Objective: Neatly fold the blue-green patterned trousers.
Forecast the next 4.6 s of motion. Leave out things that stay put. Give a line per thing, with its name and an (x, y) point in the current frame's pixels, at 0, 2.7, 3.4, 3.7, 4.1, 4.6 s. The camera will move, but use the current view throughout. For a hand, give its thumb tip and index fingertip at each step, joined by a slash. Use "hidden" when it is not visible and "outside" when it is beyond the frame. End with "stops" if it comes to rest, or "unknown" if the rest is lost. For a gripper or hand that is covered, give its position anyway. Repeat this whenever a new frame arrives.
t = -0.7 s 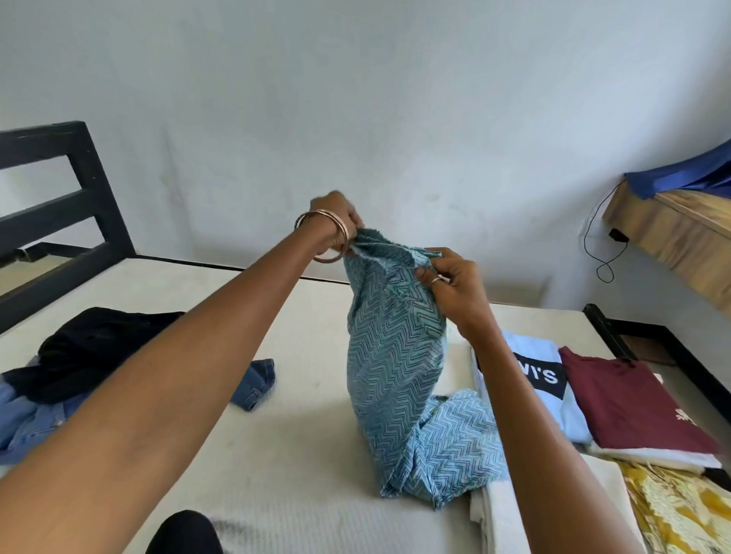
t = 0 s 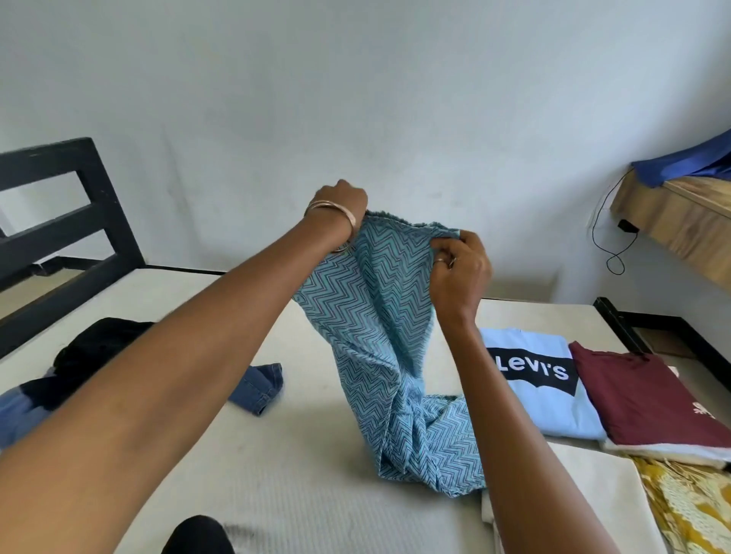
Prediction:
blue-green zigzag patterned trousers: (386, 360) (393, 350) (395, 301) (381, 235) (353, 255) (339, 263)
left hand: (332, 216)/(341, 202) (320, 207)/(317, 198) (392, 130)/(382, 105) outside outside outside
right hand: (446, 259)/(432, 244) (401, 215)/(407, 197) (414, 320)/(420, 295) (441, 273)/(448, 261) (422, 325)/(414, 299) (430, 346)/(407, 317)

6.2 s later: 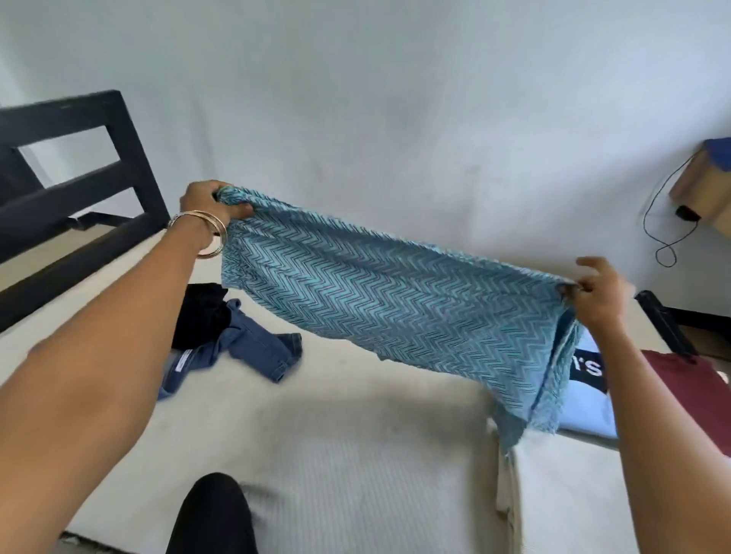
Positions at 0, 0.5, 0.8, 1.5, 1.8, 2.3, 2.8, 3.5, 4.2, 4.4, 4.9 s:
blue-green zigzag patterned trousers: (411, 303) (353, 325) (345, 427) (343, 430) (343, 440) (339, 434) (327, 431) (337, 439) (345, 432) stops
left hand: (255, 212)/(237, 199) (177, 317)/(170, 298) (152, 444)/(144, 441) (140, 420)/(143, 428) (136, 465)/(134, 475) (315, 447)/(317, 439) (431, 490)/(435, 470) (452, 538)/(462, 515) (540, 497)/(500, 439) (513, 457)/(500, 438) (485, 410)/(492, 430)
right hand: (558, 292)/(566, 277) (473, 335)/(464, 331) (392, 499)/(388, 495) (376, 508)/(364, 495) (366, 521)/(351, 498) (456, 485)/(447, 506) (477, 440)/(487, 439) (586, 513)/(603, 513) (516, 453)/(510, 446) (513, 452)/(501, 446) (542, 444)/(543, 426)

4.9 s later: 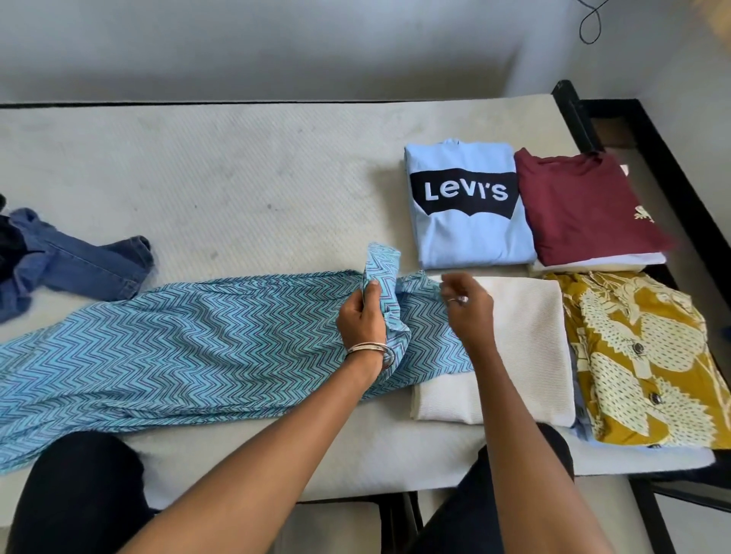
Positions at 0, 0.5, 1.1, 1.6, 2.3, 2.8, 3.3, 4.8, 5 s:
blue-green zigzag patterned trousers: (211, 348) (214, 352) (219, 351) (219, 351) (214, 346) (208, 357) (119, 377) (101, 379) (80, 382)
left hand: (371, 282)/(382, 301) (390, 278)/(388, 303) (409, 354)/(405, 334) (346, 309)/(343, 289) (356, 340)/(344, 329) (365, 364)/(352, 334) (287, 311)/(278, 315) outside outside
right hand: (442, 294)/(443, 275) (468, 242)/(476, 234) (445, 317)/(469, 309) (432, 259)/(441, 254) (444, 273)/(466, 275) (446, 323)/(455, 323) (287, 359)/(279, 349) (164, 347)/(159, 346) (146, 341)/(142, 336)

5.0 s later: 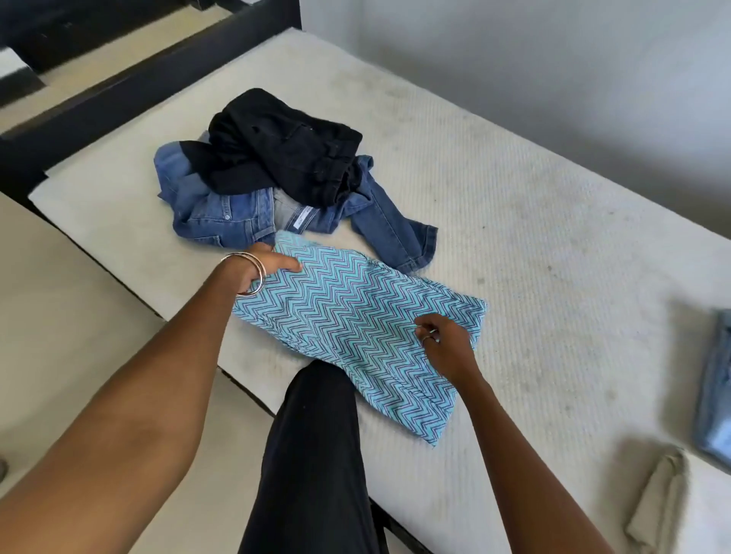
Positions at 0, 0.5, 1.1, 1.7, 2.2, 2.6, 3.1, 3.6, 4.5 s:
blue-green zigzag patterned trousers: (360, 326) (522, 301) outside (590, 379) (542, 420) (531, 413) (517, 410) (533, 402) (538, 403)
left hand: (305, 271)/(292, 267) (601, 230)/(660, 178) outside (490, 414)/(526, 405) (450, 492)/(479, 461) (496, 391)/(471, 372) (534, 290)/(511, 280) (536, 325)/(532, 303) (441, 490)/(458, 458)
right hand: (422, 329)/(418, 321) (611, 249)/(682, 121) outside (625, 477)/(615, 451) (538, 511)/(557, 501) (572, 436)/(584, 450) (618, 340)/(618, 357) (590, 353)/(607, 346) outside/(507, 501)

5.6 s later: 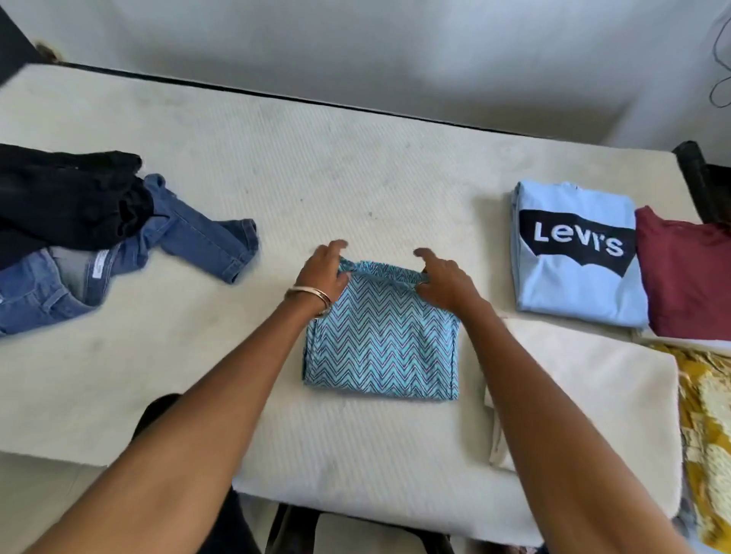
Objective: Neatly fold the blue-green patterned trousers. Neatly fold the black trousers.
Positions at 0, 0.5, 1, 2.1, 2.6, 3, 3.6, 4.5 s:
blue-green zigzag patterned trousers: (383, 334) (383, 318) (403, 351) outside (674, 443) (650, 514) stops
black drawstring trousers: (69, 200) (69, 200) (69, 200) (69, 200) (69, 200) (69, 200) (69, 200) (206, 179)
left hand: (348, 278)/(340, 249) (355, 334)/(348, 302) (360, 315)/(355, 310) (571, 416)/(595, 381) (544, 382)/(548, 349) (370, 330)/(382, 329) (84, 254)/(55, 214) outside
right hand: (423, 285)/(421, 257) (423, 325)/(430, 300) (433, 329)/(432, 321) (629, 391)/(644, 367) (595, 386)/(594, 358) (449, 326)/(437, 322) (189, 296)/(178, 246) (173, 142)/(201, 99)

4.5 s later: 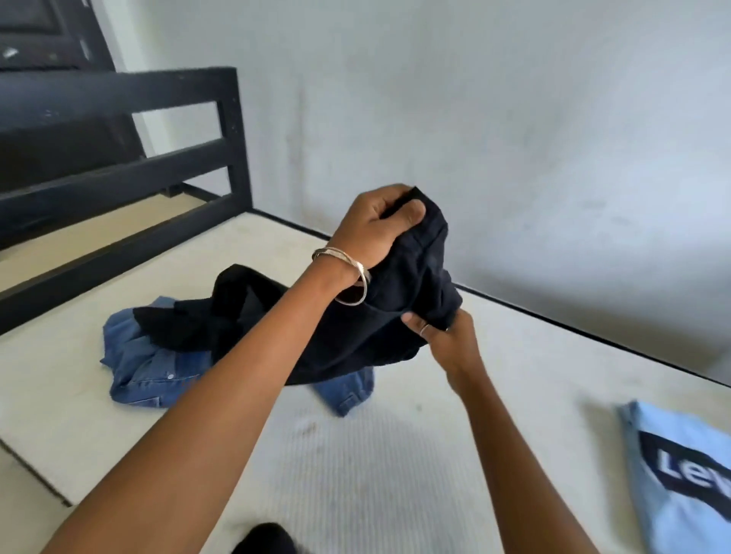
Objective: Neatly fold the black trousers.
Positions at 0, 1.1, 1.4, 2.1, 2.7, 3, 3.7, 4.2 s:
black drawstring trousers: (348, 320) (487, 468) (494, 468) (511, 484) (506, 469) (512, 503) (475, 416) (571, 407)
left hand: (420, 207)/(420, 213) (665, 285)/(677, 286) (580, 442)/(590, 392) outside (541, 296)/(550, 279) (698, 377)/(630, 377) outside (609, 158)/(584, 157)
right hand: (400, 318)/(420, 292) (686, 410)/outside outside outside outside outside (682, 491)/(725, 374) outside

